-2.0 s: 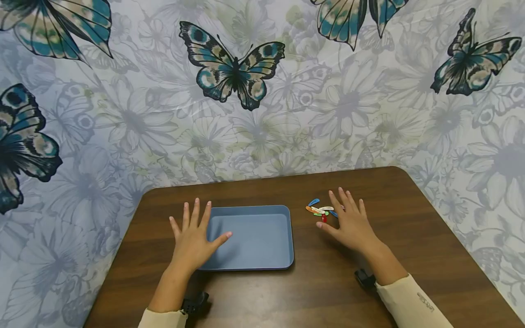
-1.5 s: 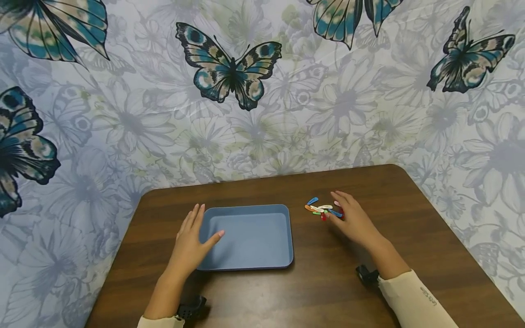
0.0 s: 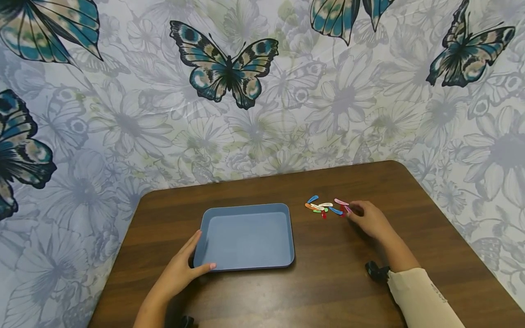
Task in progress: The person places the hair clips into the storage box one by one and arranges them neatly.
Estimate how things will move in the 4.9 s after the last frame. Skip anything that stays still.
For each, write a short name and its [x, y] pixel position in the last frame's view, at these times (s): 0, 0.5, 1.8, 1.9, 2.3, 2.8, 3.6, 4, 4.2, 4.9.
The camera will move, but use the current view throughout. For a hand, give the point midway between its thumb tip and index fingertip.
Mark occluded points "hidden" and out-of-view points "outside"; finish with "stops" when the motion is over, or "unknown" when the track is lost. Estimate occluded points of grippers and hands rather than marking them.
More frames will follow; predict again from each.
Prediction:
blue rectangular tray: [245, 237] hidden [252, 235] [252, 234] [252, 234] [257, 233] [259, 233] stops
bright pink hair clip: [348, 210] [350, 210] [349, 209] [350, 210] [350, 208] [352, 207] [348, 208] [341, 211] [338, 210] [325, 210]
right hand: [342, 208] [343, 210] [343, 212] [343, 212] [345, 211] [345, 208] [341, 206] [332, 207] [329, 208] [318, 206]

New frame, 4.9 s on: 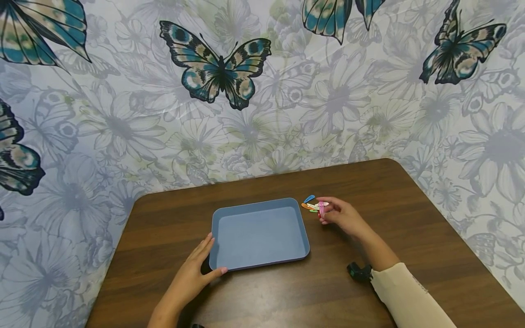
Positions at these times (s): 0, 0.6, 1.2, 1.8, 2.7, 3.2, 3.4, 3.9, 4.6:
bright pink hair clip: [322, 210] [309, 209] [296, 211] [282, 216] [267, 224] [260, 227] [259, 227] [254, 228] [248, 231]
right hand: [314, 206] [302, 208] [289, 210] [275, 214] [259, 223] [253, 226] [251, 227] [246, 229] [239, 231]

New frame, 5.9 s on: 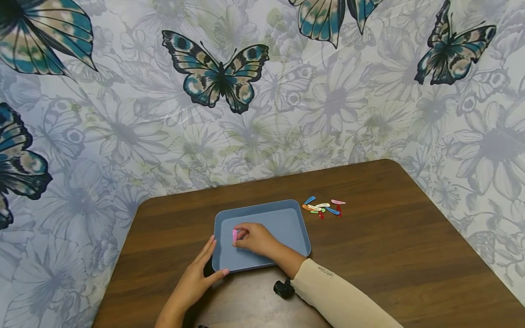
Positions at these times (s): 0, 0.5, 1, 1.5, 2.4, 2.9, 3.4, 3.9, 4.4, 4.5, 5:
right hand: [227, 237] [222, 239] [222, 239] [221, 241] [222, 242] [222, 241] [222, 240] [222, 236] [222, 233] [223, 233] [228, 225]

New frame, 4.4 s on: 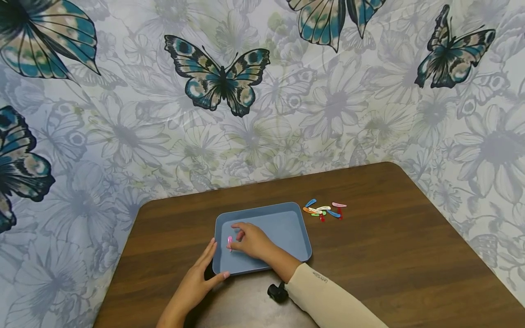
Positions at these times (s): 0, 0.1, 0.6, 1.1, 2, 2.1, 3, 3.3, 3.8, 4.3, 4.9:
right hand: [223, 236] [223, 235] [229, 227] [238, 219] [257, 206] [260, 206] [284, 202] [291, 203] [301, 204] [308, 206] [312, 211]

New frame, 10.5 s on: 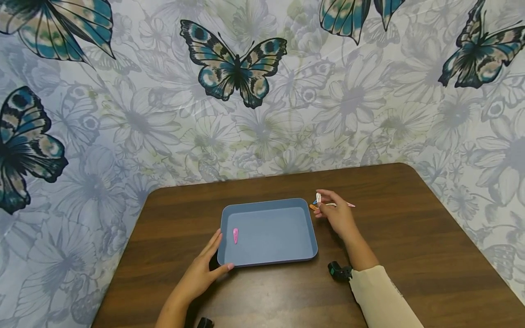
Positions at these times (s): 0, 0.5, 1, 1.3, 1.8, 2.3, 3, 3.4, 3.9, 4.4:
white hair clip: [318, 200] [314, 199] [307, 200] [296, 205] [287, 211] [278, 218] [265, 224] [259, 228] [253, 229] [249, 230]
right hand: [311, 197] [306, 198] [299, 200] [288, 205] [280, 212] [270, 218] [257, 224] [251, 227] [245, 230] [241, 230]

